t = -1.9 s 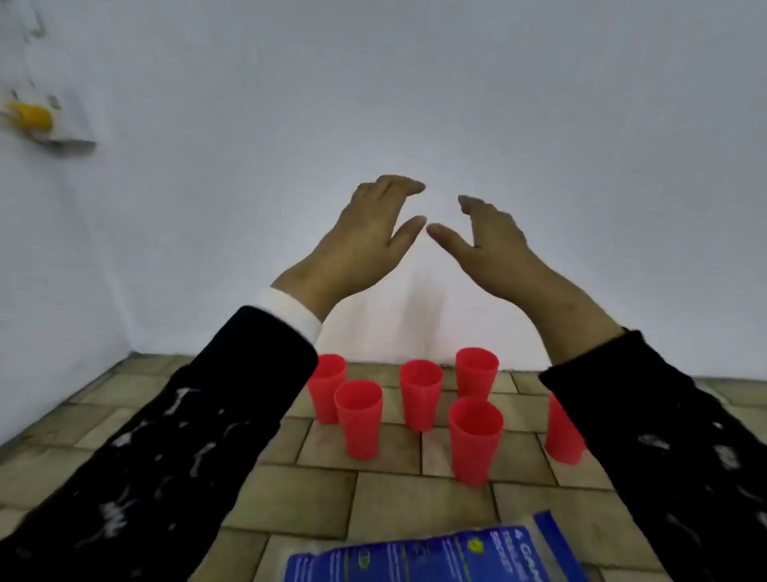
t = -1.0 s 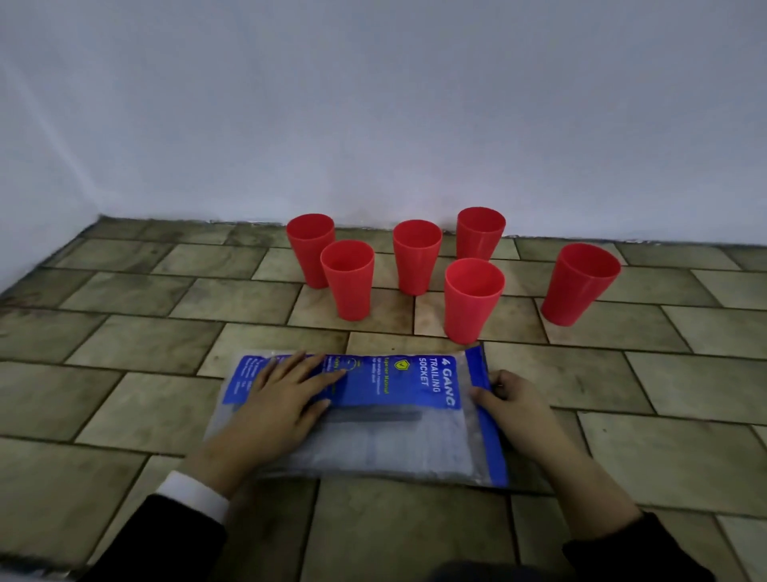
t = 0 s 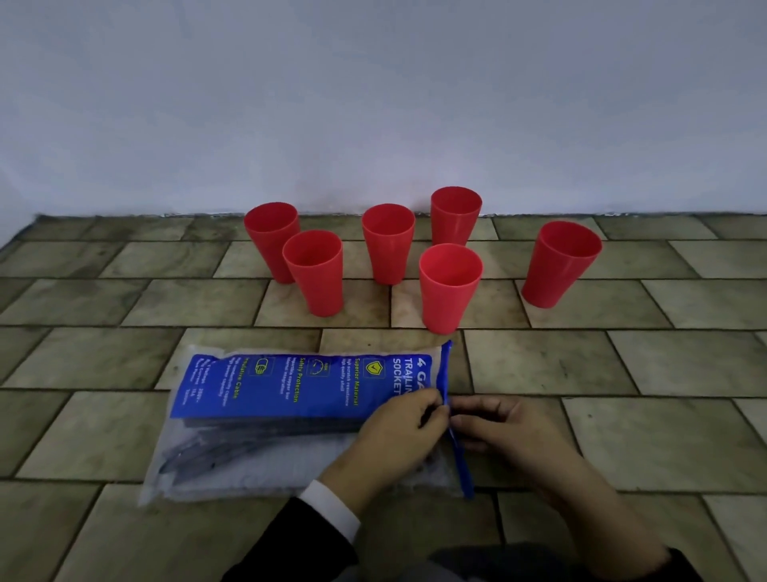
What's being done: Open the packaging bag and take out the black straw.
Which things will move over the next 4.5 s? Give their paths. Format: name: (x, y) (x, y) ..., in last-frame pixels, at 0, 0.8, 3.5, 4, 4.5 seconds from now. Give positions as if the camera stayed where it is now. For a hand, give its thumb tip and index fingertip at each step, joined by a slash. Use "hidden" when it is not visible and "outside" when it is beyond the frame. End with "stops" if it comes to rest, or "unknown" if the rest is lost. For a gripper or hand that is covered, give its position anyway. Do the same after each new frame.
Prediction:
blue and clear plastic packaging bag: (314, 420) (313, 420) (322, 411) (300, 400) (296, 403)
left hand: (451, 404)/(448, 422) (433, 407)/(434, 426) (212, 389)/(221, 365) (200, 391)/(204, 369) (207, 397)/(221, 367)
right hand: (454, 423)/(442, 405) (452, 414)/(459, 418) unknown

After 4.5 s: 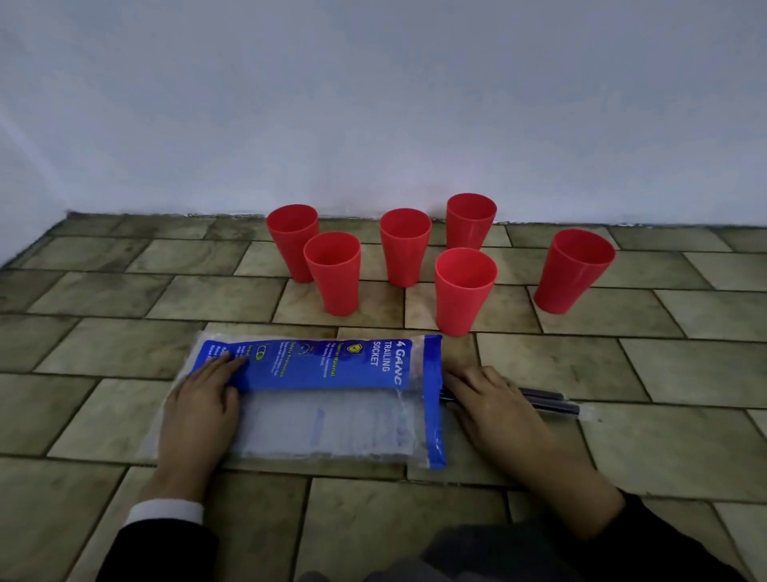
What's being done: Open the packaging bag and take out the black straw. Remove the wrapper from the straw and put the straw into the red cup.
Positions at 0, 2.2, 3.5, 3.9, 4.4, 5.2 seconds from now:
blue and clear plastic packaging bag: (312, 398) (308, 392) (255, 397) (259, 393) stops
black straw: hidden hidden (532, 379) (507, 342) (437, 351) (430, 348)
left hand: (227, 388)/(240, 360) (237, 378)/(225, 366) (325, 374)/(312, 341) (318, 354)/(322, 331) (434, 310)/(436, 295) (437, 327)/(440, 316)
right hand: (452, 413)/(436, 375) (427, 384)/(412, 369) (506, 384)/(512, 375) (501, 353)/(500, 354) (437, 356)/(432, 341) (425, 358)/(422, 347)

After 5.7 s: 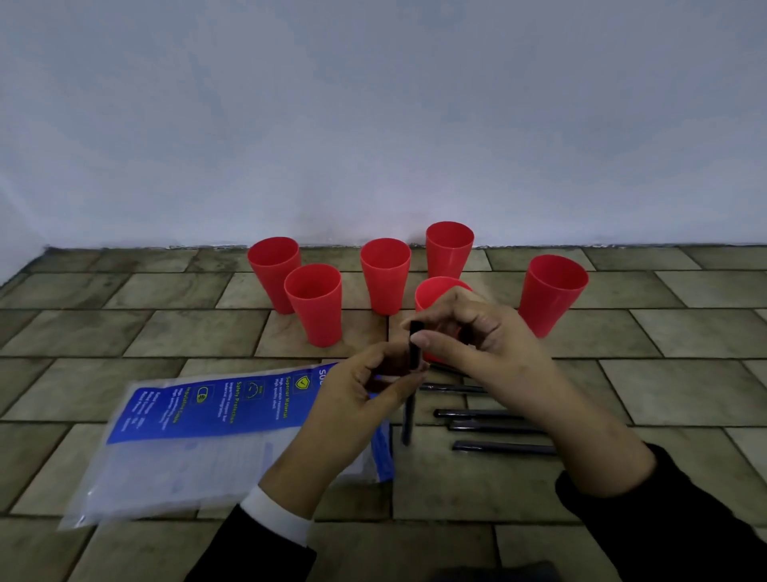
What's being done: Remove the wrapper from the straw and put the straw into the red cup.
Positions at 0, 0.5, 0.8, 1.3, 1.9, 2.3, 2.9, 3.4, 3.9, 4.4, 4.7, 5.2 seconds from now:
black straw: (412, 382) (411, 383) (425, 353) (430, 331) (420, 376) (434, 397) (619, 248) (592, 223) (577, 274) stops
black straw: (497, 378) (497, 378) (497, 378) (497, 378) (497, 378) (497, 378) (497, 378) (497, 378) (497, 378) (497, 378) (508, 389) (503, 400)
clear plastic straw wrapper: hidden hidden hidden hidden (383, 363) (340, 351) (355, 370) (379, 386) (381, 386) (399, 405) (421, 450) (428, 502)
left hand: (421, 379)/(425, 352) (415, 409)/(420, 384) (414, 407)/(421, 389) (348, 358)/(352, 354) (318, 337)/(320, 332) (285, 326)/(289, 327) (305, 354)/(308, 352) (354, 384)/(359, 380) (355, 385)/(361, 378) (376, 415)/(381, 406) (386, 455)/(393, 445) (386, 462)/(386, 436)
right hand: (415, 340)/(404, 326) (413, 337)/(407, 328) (448, 300)/(443, 297) (526, 296)/(523, 301) (480, 409)/(471, 396) (473, 419)/(461, 411) (555, 304)/(572, 304) (554, 259)/(563, 258) (538, 276)/(583, 244) (493, 367)/(495, 356) (488, 375)/(487, 363) (485, 370)/(479, 361)

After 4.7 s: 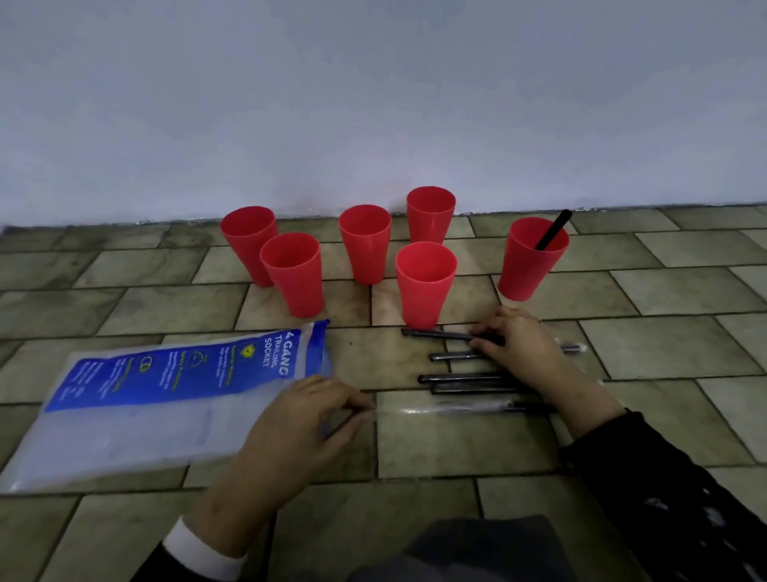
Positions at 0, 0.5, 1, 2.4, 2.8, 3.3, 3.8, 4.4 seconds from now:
black straw: (482, 340) (446, 302) (376, 311) (418, 269) (379, 300) (381, 316) (379, 346) (422, 355)
clear plastic straw wrapper: (401, 410) (410, 461) stops
clear plastic straw wrapper: hidden hidden hidden hidden hidden (346, 321) (317, 344) (252, 324)
left hand: (367, 418)/(375, 408) (367, 424)/(368, 400) (390, 369)/(393, 357) (377, 334)/(386, 316) (298, 321)/(316, 310) (251, 319)/(270, 318) (304, 329)/(326, 322) (238, 305)/(264, 299)
right hand: (471, 339)/(470, 328) (465, 331)/(459, 323) (392, 310)/(384, 298) (516, 241)/(506, 236) (503, 301)/(491, 298) (489, 324)/(481, 317) (460, 352)/(460, 340) (457, 370)/(444, 361)

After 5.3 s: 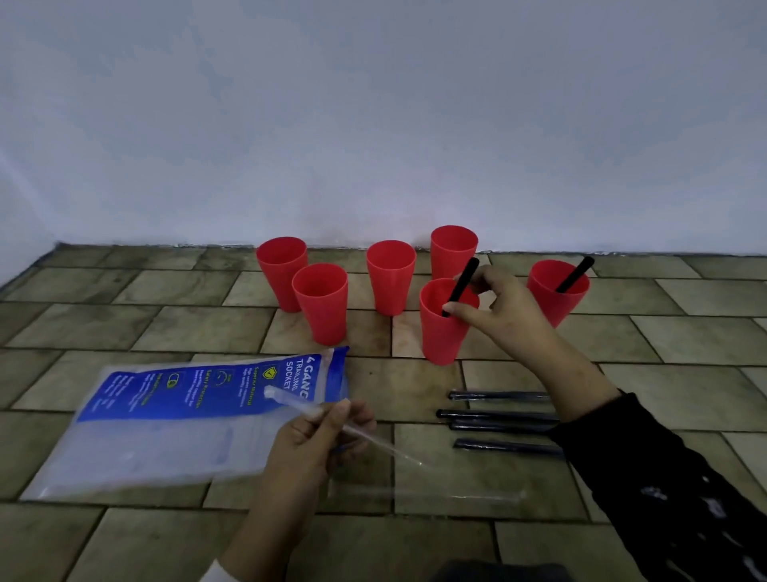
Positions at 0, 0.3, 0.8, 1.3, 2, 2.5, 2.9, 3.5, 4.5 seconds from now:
black straw: (518, 396) (518, 396) (525, 398) (525, 396) (399, 329) (399, 355) (411, 355) (416, 351) (411, 360)
clear plastic straw wrapper: (345, 426) (395, 444) (430, 462) (426, 456) stops
left hand: (342, 407)/(364, 407) (383, 426)/(401, 424) (392, 470)/(410, 468) (353, 414)/(379, 414) (405, 353)/(409, 339) (406, 380)/(413, 367) (416, 385)/(416, 374) (328, 350)/(351, 355) (270, 332)/(298, 341)
right hand: (446, 306)/(454, 285) (514, 333)/(531, 298) (537, 396)/(530, 392) (486, 394)/(481, 384) (394, 298)/(395, 300) (386, 335)/(388, 320) (413, 317)/(416, 320) (517, 348)/(500, 338) (510, 380)/(484, 366)

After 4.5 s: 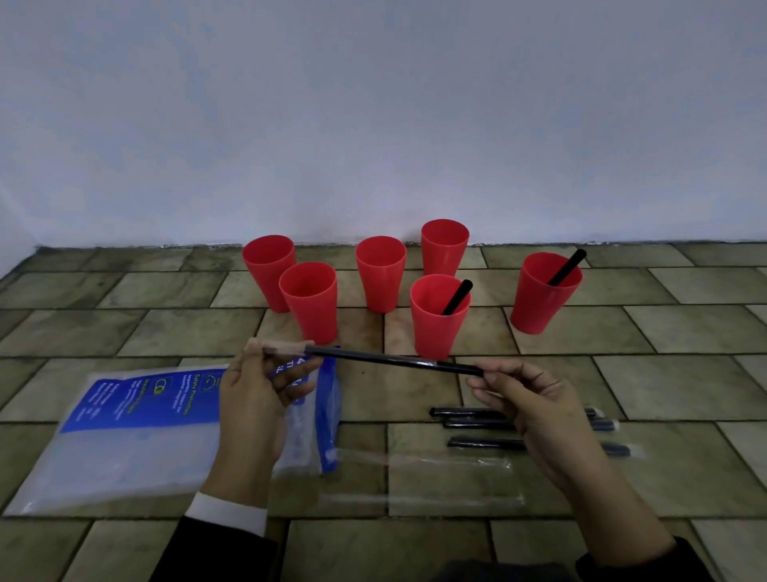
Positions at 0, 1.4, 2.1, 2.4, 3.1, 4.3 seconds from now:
black straw: (401, 361) (547, 142) (461, 225) (450, 229) stops
black straw: (497, 413) (497, 413) (497, 413) (497, 413) (508, 414) (394, 353)
clear plastic straw wrapper: (348, 354) (336, 385) (353, 406) (397, 437) (419, 479) (426, 474)
left hand: (256, 336)/(286, 344) (304, 381)/(313, 379) (310, 399)/(321, 395) (338, 423)/(348, 420) (336, 428)/(337, 441) (408, 393)/(409, 388)
right hand: (501, 381)/(476, 365) (496, 210)/(505, 207) (435, 226)/(458, 201) (520, 233)/(532, 207) (495, 405)/(492, 402) (388, 330)/(390, 337)

